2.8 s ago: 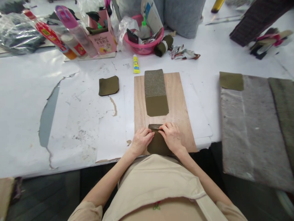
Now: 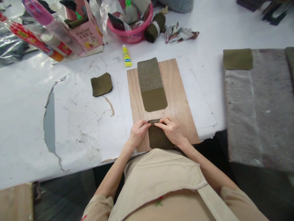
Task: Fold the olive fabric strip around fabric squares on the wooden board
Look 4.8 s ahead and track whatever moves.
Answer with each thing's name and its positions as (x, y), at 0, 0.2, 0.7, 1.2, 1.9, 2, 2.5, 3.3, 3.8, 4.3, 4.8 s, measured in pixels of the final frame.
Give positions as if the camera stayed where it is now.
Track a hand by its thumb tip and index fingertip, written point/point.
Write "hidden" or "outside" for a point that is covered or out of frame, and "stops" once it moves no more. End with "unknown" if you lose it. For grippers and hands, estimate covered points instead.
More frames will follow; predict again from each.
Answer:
left hand: (149, 127)/(151, 126) (148, 126)/(150, 125) (148, 127)/(151, 126) (148, 128)/(152, 125) (148, 128)/(152, 124) (148, 128)/(152, 124) (146, 129)/(150, 124) (151, 130)/(156, 123) (152, 131)/(157, 123) (154, 131)/(160, 123) (155, 132)/(161, 123)
right hand: (160, 125)/(154, 124) (160, 125)/(154, 124) (160, 126)/(154, 125) (161, 125)/(153, 125) (160, 125)/(153, 125) (159, 126)/(153, 125) (159, 126)/(154, 125) (162, 124)/(159, 124) (164, 125)/(159, 124) (168, 125)/(164, 123) (169, 125)/(164, 124)

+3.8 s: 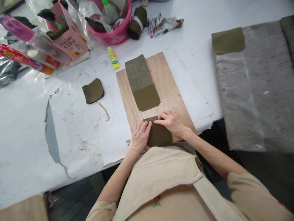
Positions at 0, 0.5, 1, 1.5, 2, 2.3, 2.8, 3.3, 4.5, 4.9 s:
left hand: (148, 129)/(152, 121) (150, 130)/(155, 121) (151, 131)/(156, 121) (153, 129)/(158, 120) (152, 129)/(157, 122) (152, 130)/(155, 125) (152, 129)/(157, 122) (154, 129)/(159, 121) (156, 127)/(162, 120) (156, 127)/(163, 120)
right hand: (159, 122)/(154, 122) (162, 121)/(159, 121) (163, 122)/(159, 121) (167, 121)/(163, 120) (168, 121)/(164, 120) stops

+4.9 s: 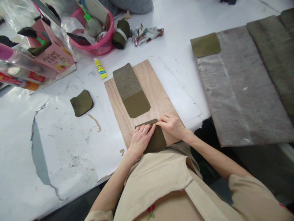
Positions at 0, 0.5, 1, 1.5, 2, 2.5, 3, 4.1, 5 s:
olive fabric square: (155, 137) (155, 138) (151, 137) (150, 137) (151, 138) (150, 139) (151, 137) (140, 136) (129, 144)
left hand: (149, 133)/(155, 124) (150, 132)/(156, 123) (137, 136)/(140, 129) (134, 137)/(135, 134) (138, 137)/(139, 134) (138, 137)/(139, 135) (145, 130)/(145, 131) (133, 134)/(137, 129) (124, 141)/(126, 134)
right hand: (159, 125)/(156, 124) (162, 124)/(158, 123) (163, 126)/(157, 124) (157, 126)/(156, 125) (154, 127)/(155, 127) (155, 128)/(155, 128) (153, 128)/(154, 128) (150, 132)/(153, 129) (136, 133)/(140, 132)

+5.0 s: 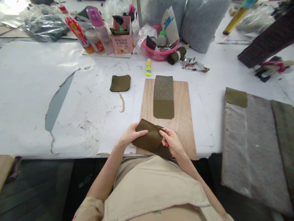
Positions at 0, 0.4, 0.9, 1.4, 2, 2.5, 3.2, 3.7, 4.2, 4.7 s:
olive fabric square: (148, 136) (149, 139) (145, 140) (140, 137) (141, 139) (140, 139) (140, 139) (140, 139) (140, 139) (139, 142)
left hand: (148, 132)/(148, 127) (152, 133)/(152, 132) (147, 128)/(145, 128) (138, 126)/(137, 120) (147, 137)/(149, 136) (147, 137)/(149, 136) (147, 137)/(148, 136) (146, 136)/(148, 136) (146, 136)/(148, 136) (149, 133)/(150, 130)
right hand: (160, 131)/(160, 132) (155, 132)/(156, 135) (155, 133)/(157, 136) (151, 134)/(154, 134) (152, 136)/(154, 132) (152, 134)/(153, 130) (152, 132)/(152, 129) (152, 132)/(151, 128) (154, 131)/(152, 128) (152, 133)/(151, 128)

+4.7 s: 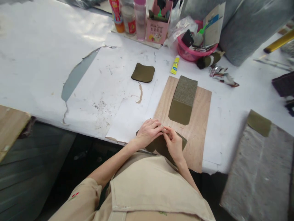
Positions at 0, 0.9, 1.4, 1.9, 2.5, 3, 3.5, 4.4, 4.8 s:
olive fabric square: (149, 138) (131, 113) (130, 112) stops
olive fabric square: (171, 147) (171, 146) (172, 145) (169, 143) (180, 118) (179, 117) (178, 118) (171, 147) (170, 148)
textured olive fabric strip: (183, 100) (183, 100) (183, 100) (183, 100) (183, 100) (183, 100) (185, 97) (180, 119) (181, 119)
left hand: (162, 132)/(163, 130) (123, 103)/(126, 103) (115, 98)/(123, 101) (123, 104)/(123, 101) (161, 118)/(166, 117) (173, 117)/(177, 113) (173, 119)/(176, 113) (165, 148)/(167, 146) (165, 148)/(167, 148)
right hand: (165, 133)/(164, 128) (181, 139)/(185, 133) (179, 137)/(181, 138) (180, 138)/(181, 140) (189, 112)/(188, 110) (187, 108)/(187, 103) (187, 110)/(188, 104) (182, 135)/(182, 133) (193, 137)/(191, 135)

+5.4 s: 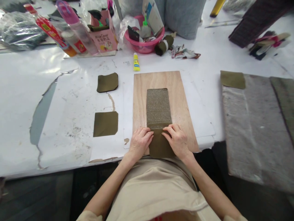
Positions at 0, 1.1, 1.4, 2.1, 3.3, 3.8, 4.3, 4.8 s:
left hand: (152, 136)/(154, 133) (154, 126)/(154, 128) (154, 127)/(152, 129) (156, 133)/(156, 130) (154, 131)/(152, 132) (154, 132)/(150, 131) (151, 130)/(151, 131) (149, 132)/(152, 131)
right hand: (164, 132)/(162, 130) (161, 130)/(159, 130) (161, 131)/(159, 132) (162, 132)/(160, 131) (172, 134)/(174, 134) (161, 130)/(160, 131) (162, 130)/(159, 130) (163, 131)/(158, 130)

